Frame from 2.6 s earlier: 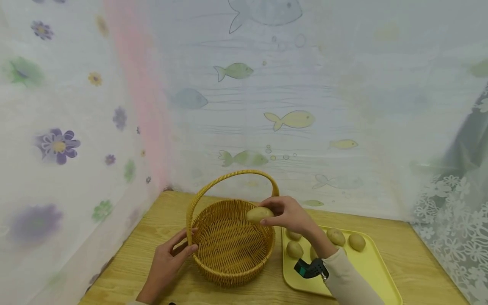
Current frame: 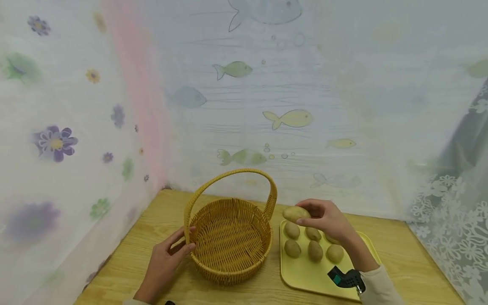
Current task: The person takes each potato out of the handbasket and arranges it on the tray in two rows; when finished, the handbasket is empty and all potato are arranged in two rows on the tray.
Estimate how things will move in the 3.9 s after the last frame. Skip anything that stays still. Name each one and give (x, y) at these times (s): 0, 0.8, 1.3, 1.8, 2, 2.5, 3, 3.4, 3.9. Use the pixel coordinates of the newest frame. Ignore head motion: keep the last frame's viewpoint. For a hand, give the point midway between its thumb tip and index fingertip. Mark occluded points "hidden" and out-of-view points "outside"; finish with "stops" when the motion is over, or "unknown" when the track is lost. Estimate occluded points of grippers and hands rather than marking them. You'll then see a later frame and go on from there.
oblong yellow-brown potato: (297, 214) (311, 220) (320, 223) (326, 224) (327, 223) (333, 224) (339, 230) (344, 232) (349, 234)
right hand: (293, 214) (309, 219) (317, 219) (323, 221) (325, 221) (331, 221) (338, 228) (342, 229) (346, 232)

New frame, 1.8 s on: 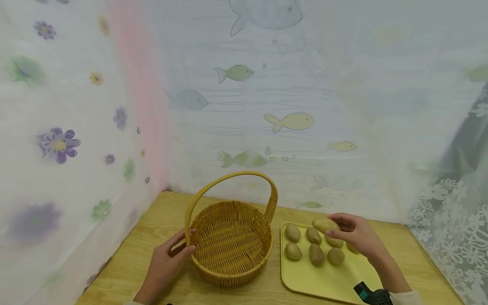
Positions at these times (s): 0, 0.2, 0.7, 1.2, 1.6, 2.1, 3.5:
oblong yellow-brown potato: (326, 226) (328, 226) (333, 227) (340, 232) (345, 235) (350, 237) (357, 250)
right hand: (324, 223) (325, 223) (331, 224) (338, 231) (343, 232) (347, 235) (355, 247)

